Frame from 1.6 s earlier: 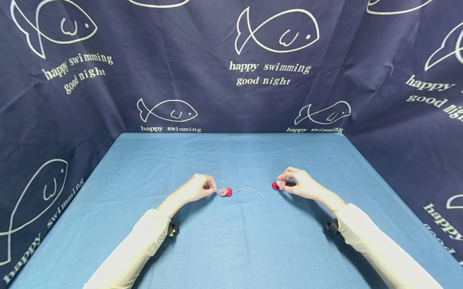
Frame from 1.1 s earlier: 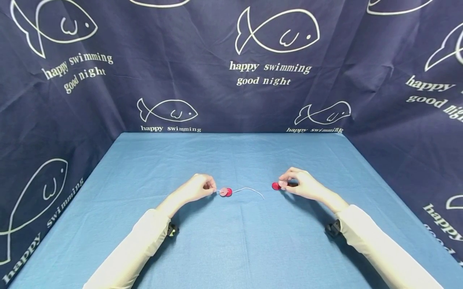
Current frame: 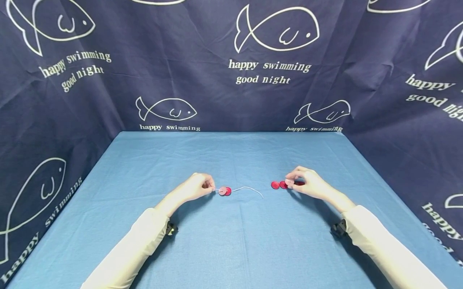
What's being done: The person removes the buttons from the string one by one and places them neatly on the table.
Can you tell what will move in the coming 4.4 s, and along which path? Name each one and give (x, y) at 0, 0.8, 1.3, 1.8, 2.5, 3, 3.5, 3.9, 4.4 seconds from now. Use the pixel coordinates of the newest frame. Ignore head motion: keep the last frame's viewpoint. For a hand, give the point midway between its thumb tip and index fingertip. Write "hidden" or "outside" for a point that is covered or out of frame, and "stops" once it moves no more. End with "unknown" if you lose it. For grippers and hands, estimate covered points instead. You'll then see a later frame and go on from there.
pink button: (289, 182) (295, 182) (299, 183) (304, 183) (310, 182) (314, 182) (317, 183) stops
right hand: (294, 182) (298, 182) (304, 183) (308, 182) (313, 182) (317, 182) (320, 182) stops

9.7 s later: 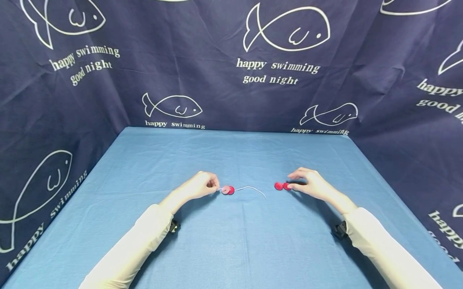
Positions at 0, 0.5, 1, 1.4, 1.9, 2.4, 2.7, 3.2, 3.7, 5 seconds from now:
white string: (244, 187) (244, 187) (244, 187) (243, 188) (243, 187) (244, 188) (243, 187) (243, 188) (241, 188) (221, 191)
right hand: (294, 183) (289, 182) (282, 183) (277, 182) (272, 181) (267, 182) unknown

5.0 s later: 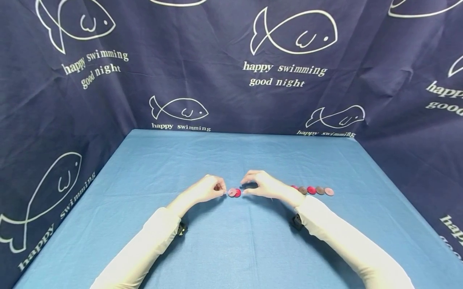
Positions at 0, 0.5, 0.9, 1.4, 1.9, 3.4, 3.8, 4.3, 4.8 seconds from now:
white string: (228, 193) (227, 194) (227, 193) (228, 193) (227, 193) (228, 193) (227, 193) (237, 191) (238, 191)
right hand: (246, 189) (242, 190) (240, 194) (240, 196) (239, 197) (241, 193) (241, 193) (244, 192) (247, 191)

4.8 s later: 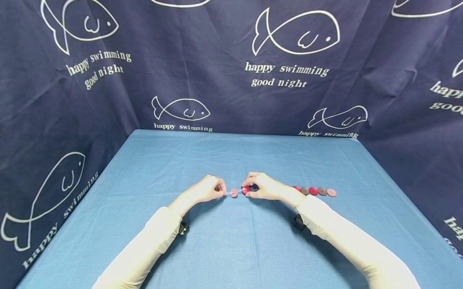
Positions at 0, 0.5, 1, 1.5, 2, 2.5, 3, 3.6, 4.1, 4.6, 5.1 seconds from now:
red button: (247, 190) (250, 191) (252, 190) (254, 191) (256, 191) (258, 191) (259, 191) (263, 191) (266, 191) (268, 191) (270, 191)
right hand: (249, 191) (252, 192) (254, 193) (257, 193) (259, 193) (260, 194) (262, 194) (265, 193) (268, 193) (270, 193) (272, 193)

